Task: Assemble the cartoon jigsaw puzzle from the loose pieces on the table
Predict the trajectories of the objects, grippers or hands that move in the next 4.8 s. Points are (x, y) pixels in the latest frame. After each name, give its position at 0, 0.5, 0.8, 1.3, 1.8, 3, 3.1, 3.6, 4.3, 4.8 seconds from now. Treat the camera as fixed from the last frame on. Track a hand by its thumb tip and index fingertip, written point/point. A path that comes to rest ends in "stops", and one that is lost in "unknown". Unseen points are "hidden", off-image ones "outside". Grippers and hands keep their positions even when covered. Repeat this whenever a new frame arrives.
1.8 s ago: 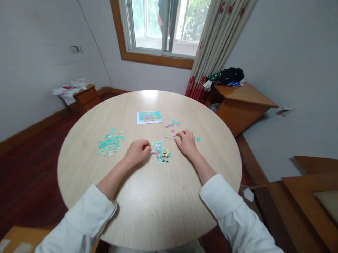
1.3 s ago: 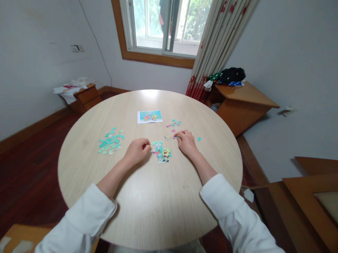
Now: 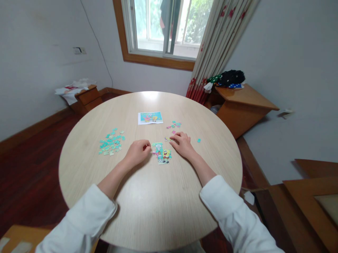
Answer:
right hand: (171, 142)/(169, 139) (171, 142)/(170, 140) (171, 142)/(170, 140) (173, 141)/(171, 141) (176, 137)/(173, 136) (177, 129)/(177, 128) (177, 129)/(177, 128) (177, 130)/(177, 128) (177, 130)/(179, 128) (177, 130)/(180, 128)

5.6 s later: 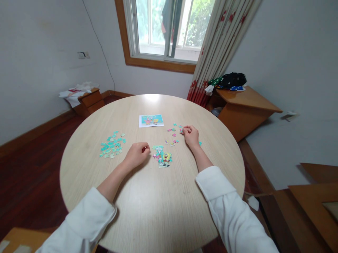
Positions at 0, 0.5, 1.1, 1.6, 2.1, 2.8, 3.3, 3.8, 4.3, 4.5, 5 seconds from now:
teal and pink puzzle piece: (182, 131) (182, 131) (182, 130) (182, 131) (183, 132) (181, 131) (179, 131) (166, 136) (155, 147) stops
left hand: (146, 150)/(149, 154) (147, 150)/(149, 154) (146, 150)/(149, 154) (147, 150)/(149, 154) (148, 151)/(151, 152) (152, 152)/(151, 155) (152, 153)/(150, 156) stops
right hand: (182, 126)/(184, 129) (183, 126)/(182, 128) (183, 127)/(181, 128) (183, 129)/(181, 129) (184, 129)/(181, 128) (181, 129)/(180, 128) (180, 129)/(180, 128) (166, 135)/(166, 134) (156, 149)/(155, 147) (155, 149)/(154, 148) (155, 151)/(154, 150)

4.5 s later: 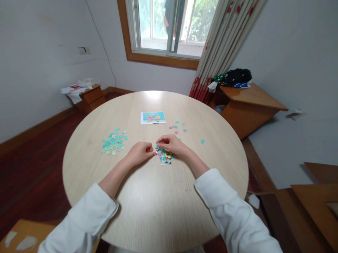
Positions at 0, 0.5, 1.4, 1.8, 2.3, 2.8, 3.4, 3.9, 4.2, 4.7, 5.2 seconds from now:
teal and pink puzzle piece: (157, 145) (157, 147) (156, 147) (156, 147) (157, 146) (161, 139) (169, 137) (177, 138) hidden hidden hidden
left hand: (156, 153)/(149, 155) (156, 153)/(149, 155) (156, 152)/(150, 155) (156, 152)/(150, 155) (157, 152)/(153, 153) (154, 150)/(158, 151) stops
right hand: (157, 147)/(156, 146) (157, 148)/(156, 147) (157, 148)/(155, 148) (157, 148)/(155, 147) (158, 149)/(157, 147) (159, 143)/(162, 141) (168, 134)/(171, 133) (180, 138)/(178, 137) (175, 143)/(175, 141) stops

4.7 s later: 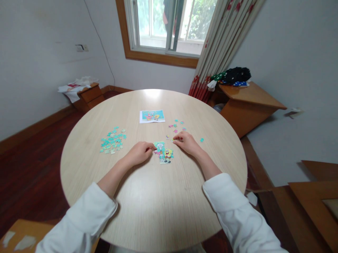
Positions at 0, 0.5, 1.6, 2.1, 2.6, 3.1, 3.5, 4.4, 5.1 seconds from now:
yellow-green puzzle piece: (174, 141) (174, 141) (174, 141) (174, 141) (172, 139) (169, 137) (161, 145) (161, 145) (156, 143)
left hand: (150, 150)/(157, 151) (150, 150)/(157, 151) (150, 150)/(156, 151) (150, 150)/(157, 151) (150, 150)/(157, 151) (151, 147)/(156, 147) (157, 147)/(159, 146) (160, 148)/(160, 150) (158, 145)/(155, 144)
right hand: (174, 141)/(173, 141) (175, 141)/(174, 141) (174, 142)/(174, 141) (173, 142)/(173, 141) (173, 142)/(173, 141) (171, 139)/(170, 138) (164, 146)/(163, 145) (163, 147)/(163, 145) (164, 145)/(163, 142)

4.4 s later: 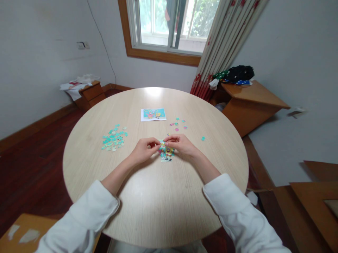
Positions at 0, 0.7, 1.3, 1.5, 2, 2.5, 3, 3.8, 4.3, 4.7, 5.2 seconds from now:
yellow-green puzzle piece: (162, 143) (158, 141) (157, 145) (157, 145) (157, 150) (158, 156) (159, 158) stops
left hand: (161, 146)/(161, 148) (160, 143)/(157, 142) (159, 144)/(155, 144) (159, 146)/(156, 146) (160, 149)/(155, 149) (160, 155)/(157, 154) (161, 158)/(158, 158) stops
right hand: (164, 145)/(164, 143) (165, 143)/(164, 140) (172, 136)/(172, 134) (172, 136)/(172, 135) (170, 138)/(171, 137) (165, 150)/(164, 147) stops

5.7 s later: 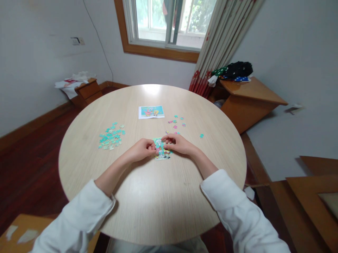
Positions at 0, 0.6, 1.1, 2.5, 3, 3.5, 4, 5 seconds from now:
left hand: (160, 153)/(151, 153) (150, 134)/(144, 137) (141, 128)/(131, 134) (134, 125)/(124, 131) (136, 126)/(126, 132) stops
right hand: (164, 147)/(161, 143) (172, 132)/(170, 131) (187, 125)/(185, 123) (199, 136)/(201, 133) (197, 130)/(198, 130) (183, 128)/(179, 127) (181, 130)/(176, 128) (183, 129)/(179, 129)

